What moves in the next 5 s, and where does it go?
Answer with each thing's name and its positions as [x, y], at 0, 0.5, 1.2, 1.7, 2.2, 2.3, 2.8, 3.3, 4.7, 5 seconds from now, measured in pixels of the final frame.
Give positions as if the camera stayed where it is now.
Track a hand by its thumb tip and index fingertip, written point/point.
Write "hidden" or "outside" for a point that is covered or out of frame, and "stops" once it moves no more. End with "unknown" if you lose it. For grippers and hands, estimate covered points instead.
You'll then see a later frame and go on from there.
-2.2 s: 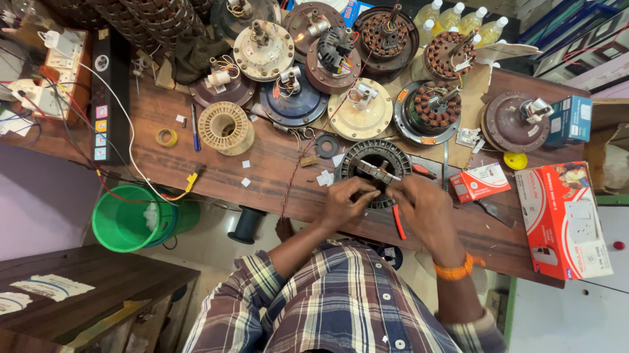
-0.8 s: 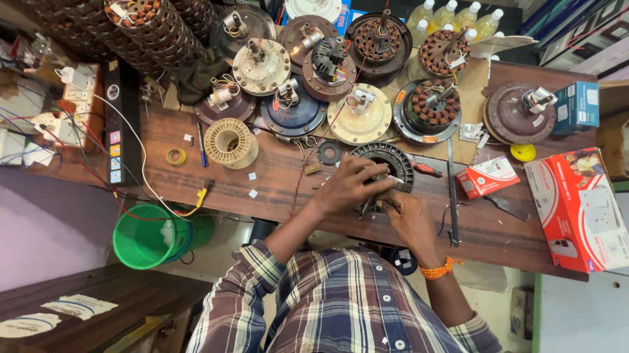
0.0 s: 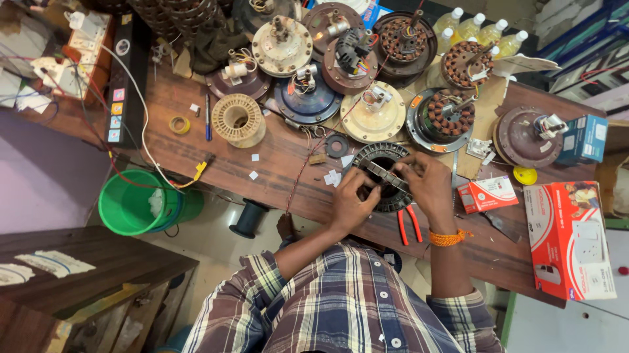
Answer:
left hand: [378, 189]/[370, 187] [381, 194]/[397, 179] [383, 199]/[391, 198] [380, 191]/[375, 189] [383, 188]/[386, 178] [387, 193]/[398, 181] [386, 192]/[401, 173] [386, 191]/[405, 178] [383, 182]/[374, 178] [382, 190]/[393, 177]
right hand: [399, 167]/[404, 166] [425, 178]/[424, 179] [382, 214]/[386, 209] [398, 169]/[399, 167] [422, 181]/[424, 182] [423, 185]/[424, 185] [408, 196]/[409, 193] [399, 202]/[395, 193] [407, 169]/[408, 171] [427, 174]/[424, 175]

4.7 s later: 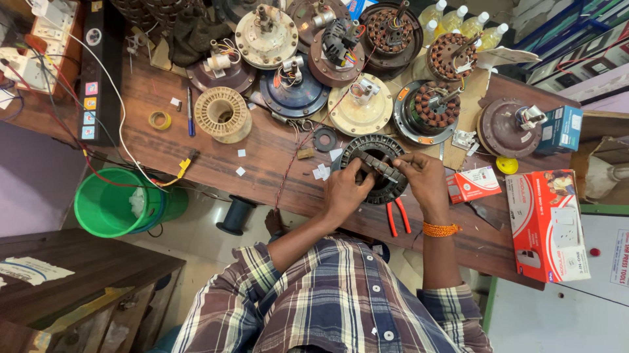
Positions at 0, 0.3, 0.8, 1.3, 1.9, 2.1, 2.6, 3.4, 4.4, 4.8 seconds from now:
left hand: [373, 175]/[363, 171] [372, 183]/[383, 170] [371, 177]/[390, 164] [368, 194]/[374, 189] [369, 181]/[361, 177] [372, 175]/[364, 172] [370, 178]/[397, 157] [372, 192]/[368, 188] [377, 186]/[394, 172] [372, 184]/[394, 170]
right hand: [396, 162]/[396, 164] [414, 166]/[412, 167] [377, 194]/[381, 191] [383, 208]/[386, 203] [392, 158]/[393, 159] [403, 161]/[403, 161] [402, 179]/[401, 177] [390, 202]/[393, 198] [415, 169]/[413, 170] [382, 193]/[386, 191]

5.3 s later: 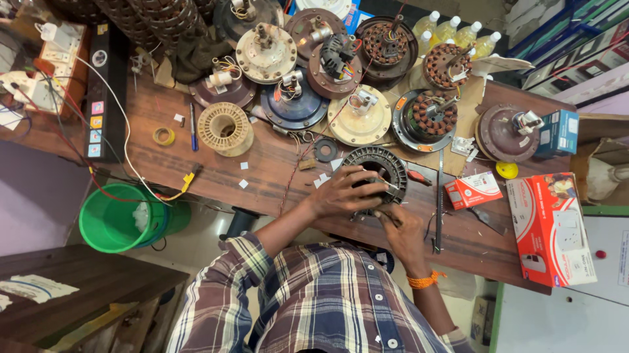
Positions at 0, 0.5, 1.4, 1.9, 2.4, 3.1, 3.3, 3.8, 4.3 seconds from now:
left hand: [368, 203]/[378, 200] [371, 196]/[367, 193] [378, 194]/[398, 176] [368, 200]/[390, 198] [372, 202]/[365, 197] [373, 192]/[366, 185] [373, 196]/[390, 180] [374, 195]/[388, 180] [371, 207]/[374, 201]
right hand: [379, 214]/[381, 210] [386, 176]/[388, 171] [409, 187]/[408, 186] [377, 208]/[378, 203] [390, 205]/[393, 202] [404, 177]/[404, 178] [413, 179]/[412, 180] [379, 207]/[383, 205] [384, 219]/[386, 213]

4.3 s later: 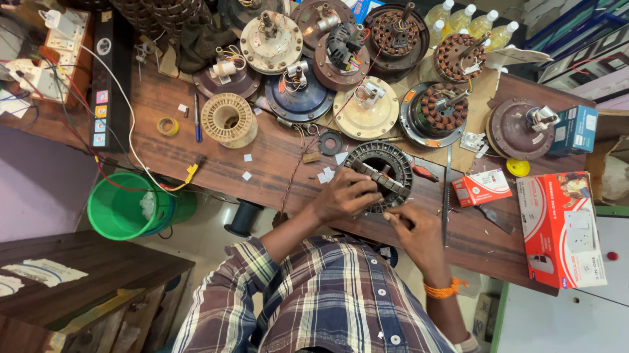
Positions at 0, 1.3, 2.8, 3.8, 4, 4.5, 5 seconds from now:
left hand: [375, 203]/[378, 196] [381, 191]/[398, 166] [373, 189]/[371, 193] [383, 196]/[404, 168] [376, 192]/[402, 161] [380, 184]/[400, 167] [380, 198]/[374, 192]
right hand: [388, 215]/[390, 210] [407, 186]/[407, 185] [380, 159]/[377, 151] [424, 181]/[422, 181] [407, 192]/[404, 190] [387, 204]/[384, 197] [400, 209]/[399, 200]

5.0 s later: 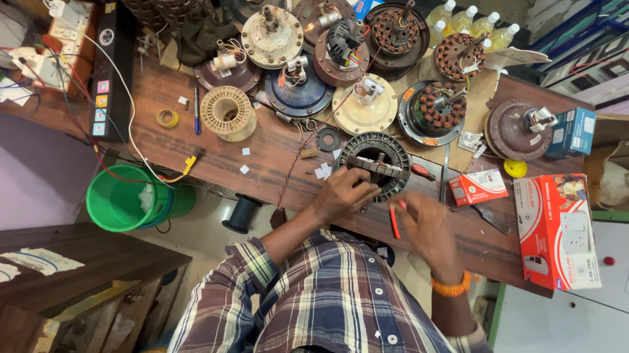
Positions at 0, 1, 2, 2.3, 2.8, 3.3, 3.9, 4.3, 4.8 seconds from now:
left hand: [376, 194]/[370, 188] [377, 180]/[397, 158] [371, 181]/[393, 179] [367, 192]/[375, 187] [370, 180]/[363, 177] [376, 181]/[385, 166] [370, 182]/[391, 179] [379, 188]/[376, 182] [375, 176]/[368, 175]
right hand: [394, 204]/[394, 196] [414, 167]/[412, 165] [389, 199]/[383, 186] [385, 212]/[386, 203] [383, 155]/[388, 154] [410, 158]/[409, 157] [377, 192]/[379, 188] [399, 195]/[402, 189] [396, 149]/[397, 149]

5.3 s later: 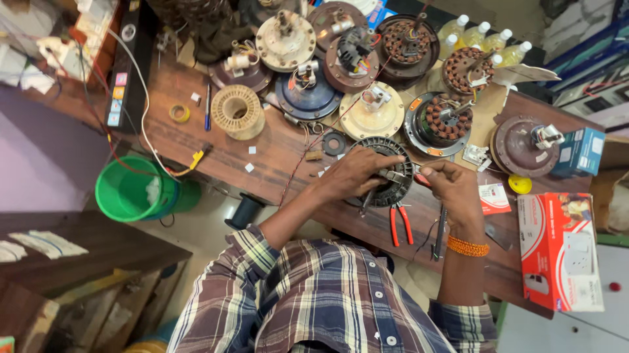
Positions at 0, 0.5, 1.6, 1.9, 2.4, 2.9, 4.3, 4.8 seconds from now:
left hand: [384, 184]/[405, 156] [375, 184]/[398, 183] [379, 179]/[371, 181] [379, 188]/[383, 176] [378, 186]/[391, 162] [381, 196]/[380, 191] [379, 188]/[398, 170] [372, 196]/[381, 190]
right hand: [424, 171]/[422, 171] [384, 199]/[386, 195] [399, 156]/[402, 159] [415, 163]/[415, 165] [392, 198]/[394, 194] [395, 209]/[397, 205] [400, 193]/[401, 190] [390, 208]/[393, 204]

